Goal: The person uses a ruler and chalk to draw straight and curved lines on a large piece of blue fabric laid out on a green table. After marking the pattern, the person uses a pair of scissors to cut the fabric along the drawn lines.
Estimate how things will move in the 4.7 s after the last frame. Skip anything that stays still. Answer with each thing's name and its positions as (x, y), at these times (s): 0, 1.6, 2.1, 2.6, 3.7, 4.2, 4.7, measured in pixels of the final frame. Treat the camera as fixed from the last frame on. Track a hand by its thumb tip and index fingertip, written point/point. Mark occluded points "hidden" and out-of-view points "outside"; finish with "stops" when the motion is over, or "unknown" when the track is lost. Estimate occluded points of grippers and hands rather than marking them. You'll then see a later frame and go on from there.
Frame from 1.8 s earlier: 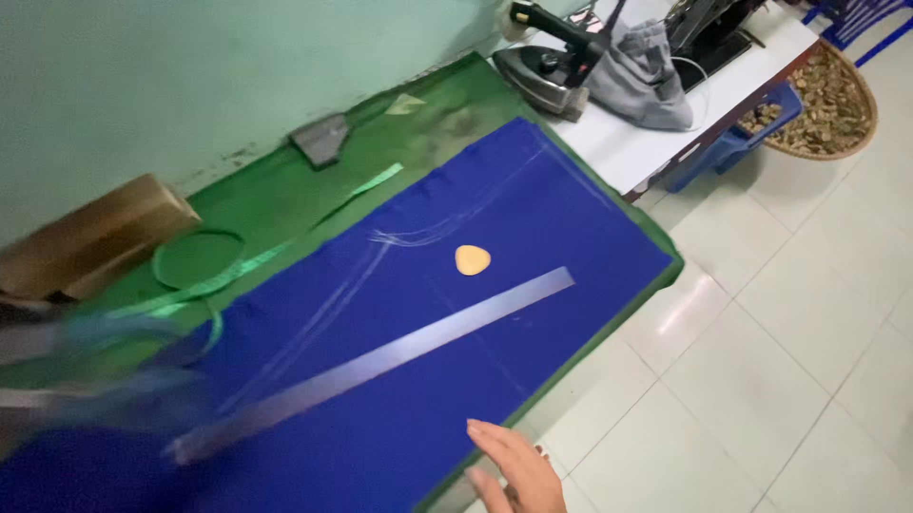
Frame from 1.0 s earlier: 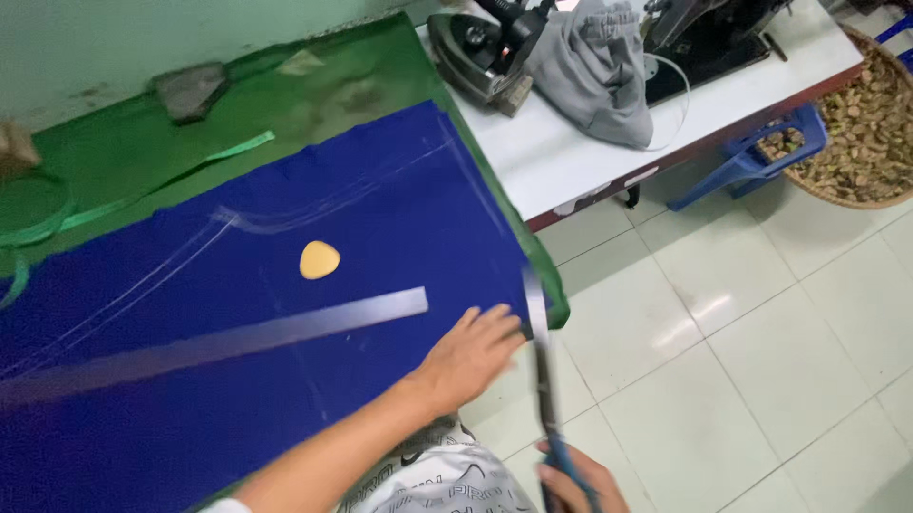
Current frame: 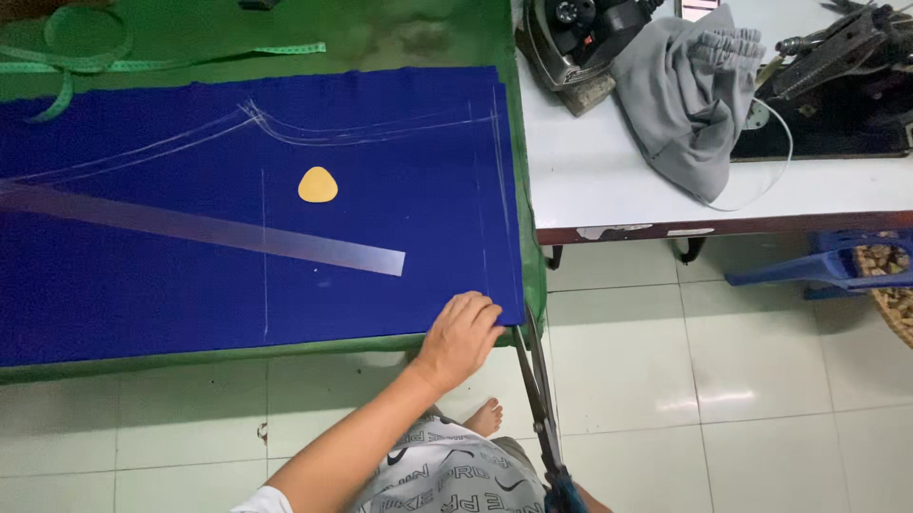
large blue-handled scissors: (544, 425) hidden (537, 369) (538, 353) (523, 292) hidden hidden
left hand: (503, 334)/(500, 316) (511, 332)/(519, 332) (510, 335)/(518, 334) (508, 330)/(511, 331) (476, 243)/(480, 227) (517, 268)/(506, 248) (501, 257)/(502, 255)

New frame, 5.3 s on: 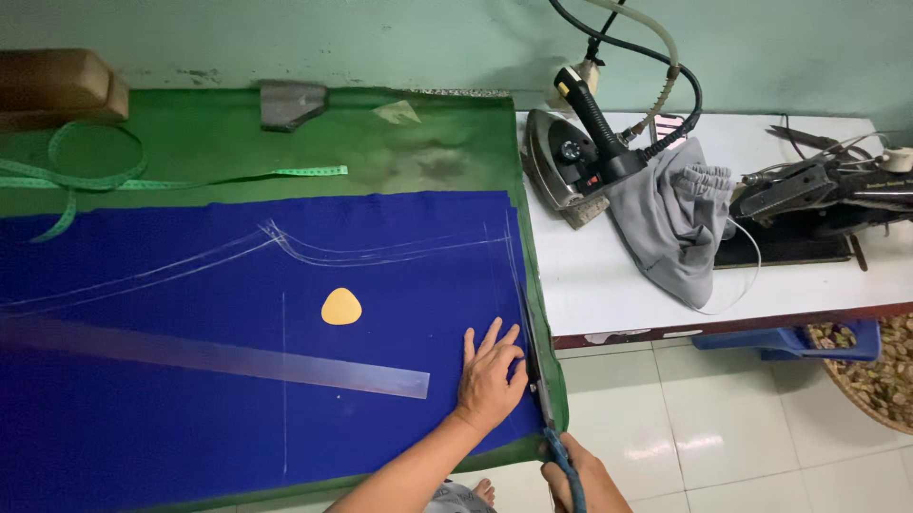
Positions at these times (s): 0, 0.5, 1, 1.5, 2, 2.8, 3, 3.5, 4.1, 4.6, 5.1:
large blue-handled scissors: (541, 389) (542, 384) (536, 361) (533, 337) (525, 311) (521, 282) (528, 275) (608, 335) (606, 347) (601, 337) (604, 325)
large chalk-marked blue fabric: (271, 342) (272, 336) (268, 340) (266, 339) (261, 334) (249, 333) (258, 341) (299, 344) (299, 344) (243, 365) (232, 370)
thin blue fabric strip: hidden hidden hidden hidden hidden (539, 395) (539, 395) (529, 322) (448, 121) (376, 114) (376, 114)
left hand: (521, 371)/(520, 369) (521, 369)/(519, 366) (517, 369)/(516, 363) (513, 370)/(513, 367) (510, 370)/(511, 367) (514, 370)/(515, 362) (521, 371)/(517, 360) (524, 285)/(517, 282) (462, 103)/(442, 90) (526, 436)/(522, 425) (534, 384)/(500, 349)
right hand: (547, 468)/(547, 478) (542, 463)/(541, 462) (538, 436)/(534, 438) (536, 409)/(535, 410) (521, 379)/(531, 381) (525, 346)/(528, 350) (533, 337)/(537, 344) (626, 403)/(611, 384) (634, 407)/(616, 397) (636, 408)/(620, 387) (640, 395)/(621, 377)

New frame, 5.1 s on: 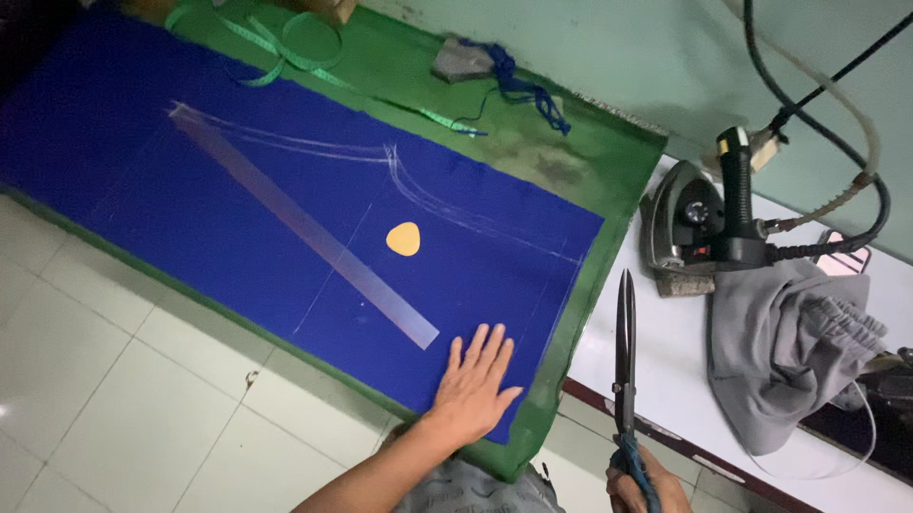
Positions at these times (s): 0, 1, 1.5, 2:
large blue-handled scissors: (625, 390) (607, 411) (592, 414) (617, 413)
left hand: (521, 396)/(511, 349) (492, 434)/(492, 421) (522, 411)/(528, 360) (535, 384)/(538, 335)
right hand: (619, 477)/(612, 450) (586, 492)/(584, 502) (576, 503)/(573, 484) (621, 505)/(630, 475)

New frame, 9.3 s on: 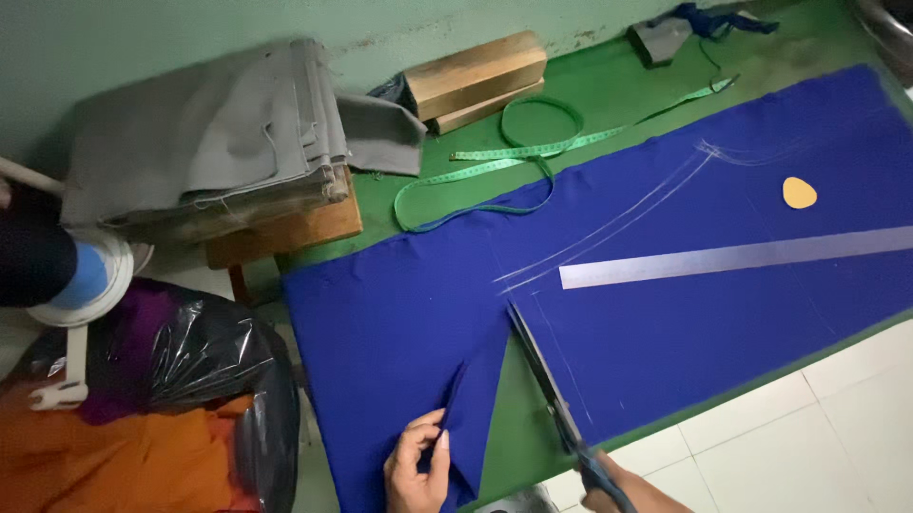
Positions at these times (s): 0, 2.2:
large chalk-marked blue fabric: (606, 296) (637, 292)
left hand: (444, 445)/(441, 441) (464, 336)/(457, 305)

